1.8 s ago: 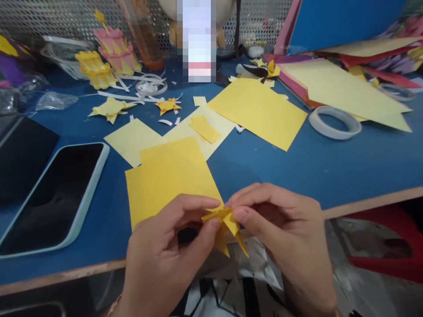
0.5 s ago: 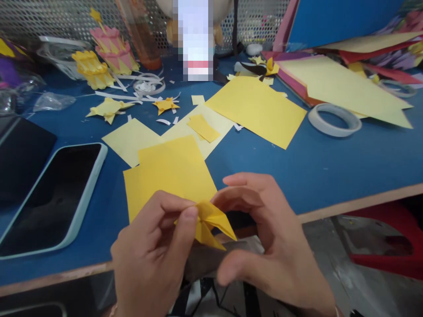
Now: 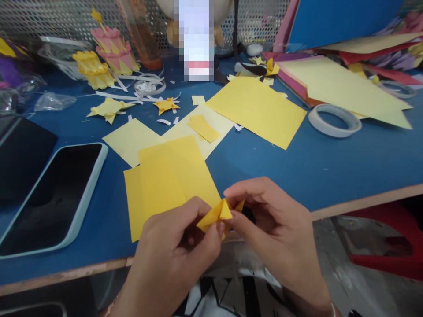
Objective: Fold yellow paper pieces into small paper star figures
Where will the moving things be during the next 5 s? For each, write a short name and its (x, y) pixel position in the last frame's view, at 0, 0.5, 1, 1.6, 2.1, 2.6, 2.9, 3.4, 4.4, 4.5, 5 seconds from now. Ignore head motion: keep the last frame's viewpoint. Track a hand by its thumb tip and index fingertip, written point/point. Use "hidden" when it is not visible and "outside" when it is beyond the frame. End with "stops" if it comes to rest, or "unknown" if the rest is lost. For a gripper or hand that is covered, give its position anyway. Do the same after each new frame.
partly folded yellow origami piece: (219, 217) (221, 217) (222, 222) (221, 223) (214, 218) (216, 216) (219, 215) (214, 218) (215, 225) (215, 226) (213, 224)
left hand: (213, 217)/(210, 234) (210, 219)/(206, 241) (215, 221)/(210, 247) (219, 218)/(213, 239) (212, 219)/(212, 234) (211, 217)/(206, 238) (209, 220)/(200, 245) (211, 221)/(207, 239) (212, 218)/(217, 231) (211, 219)/(217, 233) (212, 218)/(218, 222)
right hand: (222, 212)/(226, 197) (231, 212)/(225, 208) (227, 218)/(228, 225) (224, 211)/(230, 209) (222, 214)/(223, 202) (222, 219)/(223, 205) (230, 210)/(225, 205) (225, 222)/(219, 220) (232, 214)/(230, 220) (229, 215)/(223, 217) (226, 211)/(226, 219)

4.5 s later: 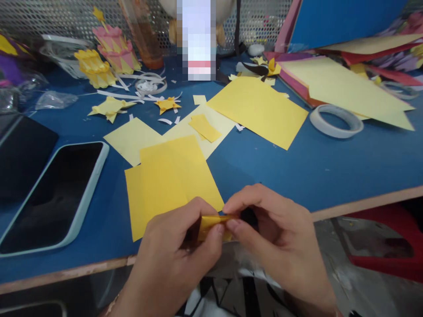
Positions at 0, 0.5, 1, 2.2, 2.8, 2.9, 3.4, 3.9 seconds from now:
partly folded yellow origami piece: (217, 226) (214, 224) (212, 217) (212, 215) (212, 218) (212, 218) (213, 214) (215, 213)
left hand: (212, 219)/(219, 233) (214, 218)/(220, 222) (204, 208)/(215, 214) (209, 216)/(217, 219) (205, 216)/(217, 222) (205, 215)/(216, 222) (206, 212)/(218, 213) (206, 213)/(217, 218)
right hand: (231, 215)/(225, 217) (228, 211)/(228, 220) (228, 218)/(216, 218) (227, 211)/(225, 220) (227, 215)/(223, 219) (228, 213)/(225, 218) stops

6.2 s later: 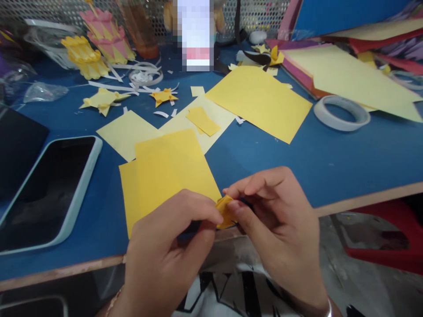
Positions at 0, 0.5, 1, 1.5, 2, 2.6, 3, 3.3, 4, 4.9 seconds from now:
partly folded yellow origami piece: (224, 212) (227, 211) (232, 223) (227, 224) (224, 218) (221, 216) (221, 215) (222, 215) (220, 218) (224, 215)
left hand: (207, 212)/(221, 224) (209, 215)/(225, 214) (216, 221)/(231, 226) (209, 211)/(221, 222) (205, 210)/(219, 219) (205, 209)/(214, 215) (208, 207)/(217, 209) (207, 209)/(220, 206) (208, 208)/(224, 205) (213, 210)/(224, 200)
right hand: (233, 201)/(244, 198) (232, 201)/(228, 207) (235, 210)/(230, 221) (229, 213)/(222, 216) (223, 214)/(217, 211) (223, 208)/(219, 212) (225, 209)/(220, 213) (222, 208)/(221, 213) (227, 208)/(222, 214) (227, 210)/(241, 215)

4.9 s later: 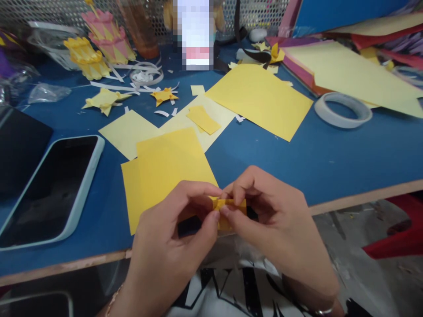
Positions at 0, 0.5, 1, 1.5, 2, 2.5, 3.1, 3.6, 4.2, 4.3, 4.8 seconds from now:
partly folded yellow origami piece: (223, 211) (217, 212) (216, 207) (213, 212) (211, 215) (210, 212) (212, 212) (212, 211) (210, 212) stops
left hand: (213, 206)/(223, 196) (207, 208)/(206, 208) (198, 202)/(221, 192) (203, 208)/(216, 204) (191, 201)/(204, 212) (206, 209)/(212, 210) (205, 212)/(207, 220) (208, 209)/(206, 219) (205, 206)/(213, 210) (203, 206)/(210, 210) (202, 204)/(209, 206)
right hand: (226, 206)/(240, 210) (225, 209)/(236, 213) (216, 217)/(227, 199) (222, 215)/(225, 214) (221, 211)/(217, 221) (225, 204)/(223, 210) (223, 201)/(225, 212) (224, 204)/(225, 212) (221, 208)/(221, 215) (221, 206)/(221, 211) (223, 204)/(228, 205)

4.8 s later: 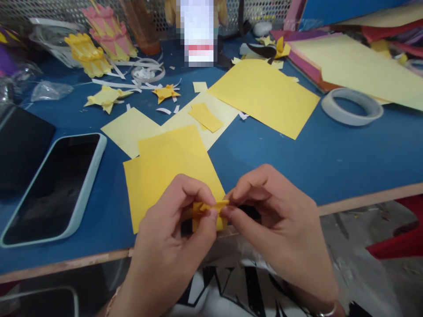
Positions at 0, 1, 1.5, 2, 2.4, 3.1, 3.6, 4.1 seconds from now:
partly folded yellow origami piece: (211, 214) (216, 213) (219, 219) (216, 221) (216, 224) (214, 217) stops
left hand: (205, 204)/(213, 206) (208, 206)/(218, 206) (196, 202)/(216, 205) (198, 200)/(214, 203) (202, 202)/(213, 203) (215, 207)/(220, 200) (213, 209)/(220, 203) (211, 207)/(216, 203)
right hand: (226, 204)/(232, 206) (230, 204)/(249, 197) (231, 206)/(249, 197) (225, 207)/(224, 212) (225, 210)/(224, 222) (225, 205)/(223, 215) (228, 205)/(224, 212) (228, 210)/(233, 203)

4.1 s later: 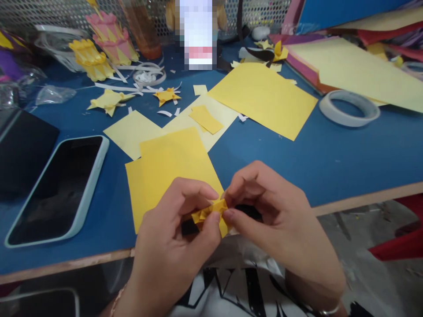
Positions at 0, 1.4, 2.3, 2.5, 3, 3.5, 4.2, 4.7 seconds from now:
partly folded yellow origami piece: (213, 215) (232, 211) (228, 220) (228, 217) (226, 215) stops
left hand: (212, 207)/(216, 203) (213, 211)/(229, 201) (212, 204)/(221, 213) (213, 205)/(223, 212) (211, 204)/(218, 208) (212, 204)/(213, 210) (212, 204)/(210, 212) (215, 207)/(215, 207)
right hand: (228, 210)/(233, 203) (234, 201)/(235, 209) (225, 210)/(228, 215) (224, 210)/(227, 215) (226, 206)/(225, 211) (229, 206)/(222, 214) (227, 206)/(220, 217) (234, 209)/(230, 218)

